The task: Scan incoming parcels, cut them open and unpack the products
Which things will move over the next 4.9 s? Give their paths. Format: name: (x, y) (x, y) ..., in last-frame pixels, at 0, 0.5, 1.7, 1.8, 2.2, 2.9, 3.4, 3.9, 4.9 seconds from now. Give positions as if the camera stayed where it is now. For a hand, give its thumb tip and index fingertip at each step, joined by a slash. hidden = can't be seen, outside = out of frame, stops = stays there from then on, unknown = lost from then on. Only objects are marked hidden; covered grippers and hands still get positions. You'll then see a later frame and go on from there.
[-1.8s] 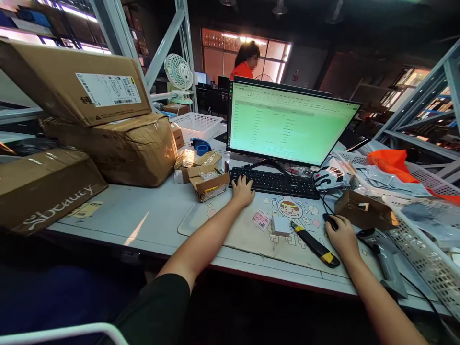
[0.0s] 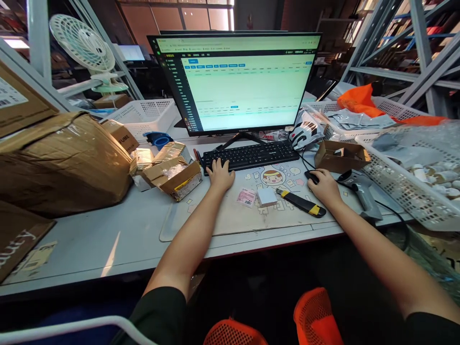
left hand: (232, 171)/(227, 161) (232, 171)/(225, 160) (232, 172)/(226, 163) (232, 172)/(226, 163) (231, 172)/(226, 162) (231, 172)/(228, 161) (232, 172)/(227, 162) (232, 172)/(227, 162) (194, 157)/(185, 151)

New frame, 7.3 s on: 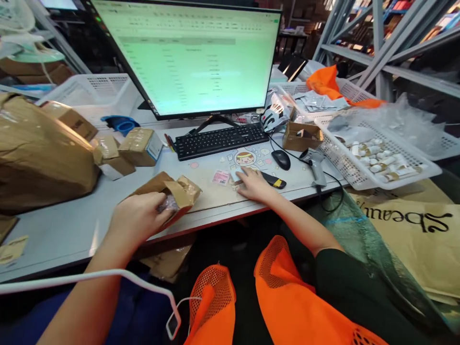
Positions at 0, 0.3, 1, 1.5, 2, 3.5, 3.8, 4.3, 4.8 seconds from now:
small open cardboard box: (170, 198) (158, 204) (164, 206) (159, 210) (161, 209) (162, 204) (162, 204) (163, 206) (160, 202)
small white box: (236, 176) (235, 176) (206, 190) (228, 183) (296, 122) (291, 127) hidden hidden hidden
left hand: (171, 203)/(162, 209) (148, 205)/(147, 207) (163, 198)/(162, 202) (163, 204)/(165, 202) (166, 204)/(166, 204) (163, 208)/(166, 201) (161, 208)/(164, 203) (155, 207)/(158, 210) (150, 199)/(153, 206)
right hand: (240, 187)/(237, 172) (236, 182)/(234, 171) (206, 197)/(204, 182) (229, 189)/(224, 175) (290, 123)/(296, 125) (292, 135)/(294, 121) (290, 131)/(285, 125) (277, 162)/(278, 152) (277, 162)/(277, 153)

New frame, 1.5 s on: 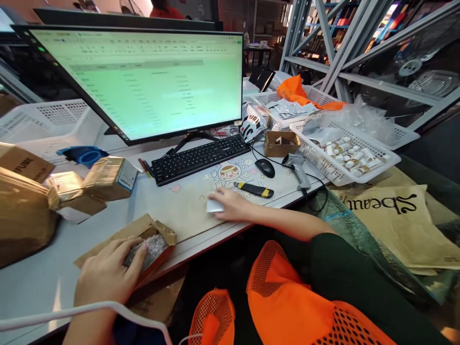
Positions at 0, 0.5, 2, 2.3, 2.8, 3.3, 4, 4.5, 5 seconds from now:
small open cardboard box: (140, 249) (141, 247) (139, 243) (138, 244) (135, 248) (130, 245) (134, 245) (147, 245) (147, 245)
small white box: (214, 205) (273, 132) (269, 136) hidden hidden hidden hidden hidden hidden
left hand: (143, 245)/(145, 241) (146, 244)/(147, 242) (143, 251)/(146, 240) (140, 252)/(144, 243) (132, 253)/(137, 254) (124, 245)/(129, 252) (146, 255)/(133, 249) (166, 256)/(150, 265) (140, 249)/(152, 254)
right hand: (216, 210)/(210, 197) (267, 133)/(273, 134) (271, 143)/(271, 130) (268, 141)/(263, 135) (262, 172)/(261, 162) stops

